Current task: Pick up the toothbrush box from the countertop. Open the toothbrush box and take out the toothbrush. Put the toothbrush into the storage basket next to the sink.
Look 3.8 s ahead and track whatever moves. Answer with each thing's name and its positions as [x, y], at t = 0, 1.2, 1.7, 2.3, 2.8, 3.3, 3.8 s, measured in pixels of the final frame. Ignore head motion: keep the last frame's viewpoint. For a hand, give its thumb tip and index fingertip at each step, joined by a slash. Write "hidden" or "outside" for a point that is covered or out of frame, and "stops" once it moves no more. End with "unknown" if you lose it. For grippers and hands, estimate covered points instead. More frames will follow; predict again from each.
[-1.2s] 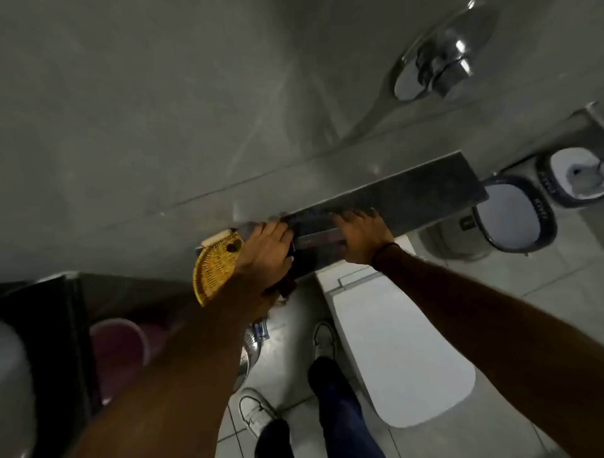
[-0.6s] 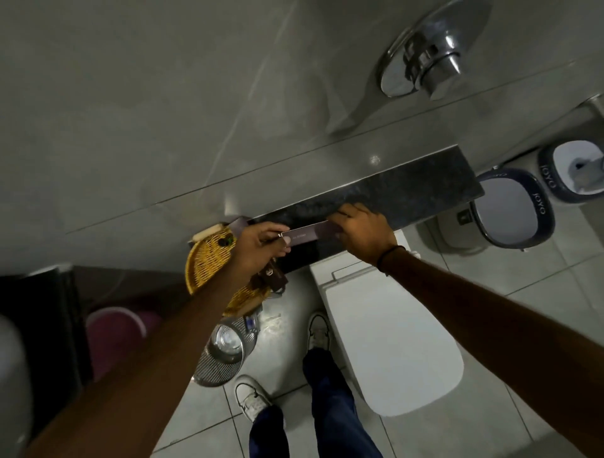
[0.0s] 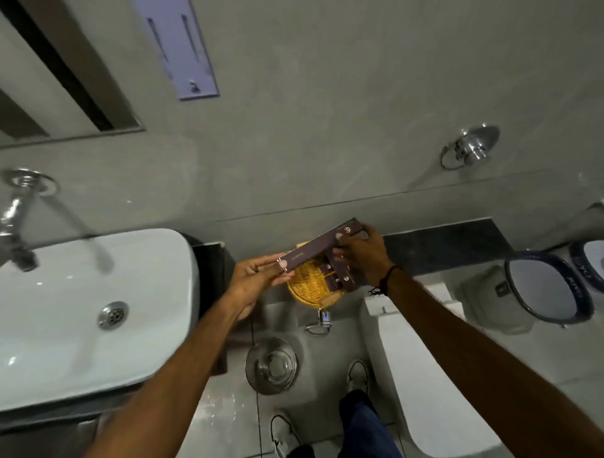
long brown toothbrush box: [320, 245] [319, 154] [299, 308] [335, 258] stops
white toothbrush: hidden [257, 240] [243, 285] [264, 287] [294, 281] [315, 275] [311, 272]
small blue and white toothpaste tube: hidden [238, 272] [225, 315] [245, 308] [281, 290] [300, 273] [303, 273]
left hand: [286, 267]/[287, 257] [234, 255]/[246, 262] [223, 289]/[227, 303] [242, 290]/[246, 304] [277, 273]/[278, 286] [294, 275]/[294, 274] [302, 275]/[299, 275]
right hand: [337, 240]/[348, 229] [306, 149]/[346, 112] [275, 298]/[285, 299] [287, 288]/[299, 266] [311, 283]/[312, 284] [316, 280]/[319, 279] [313, 276]/[315, 278]

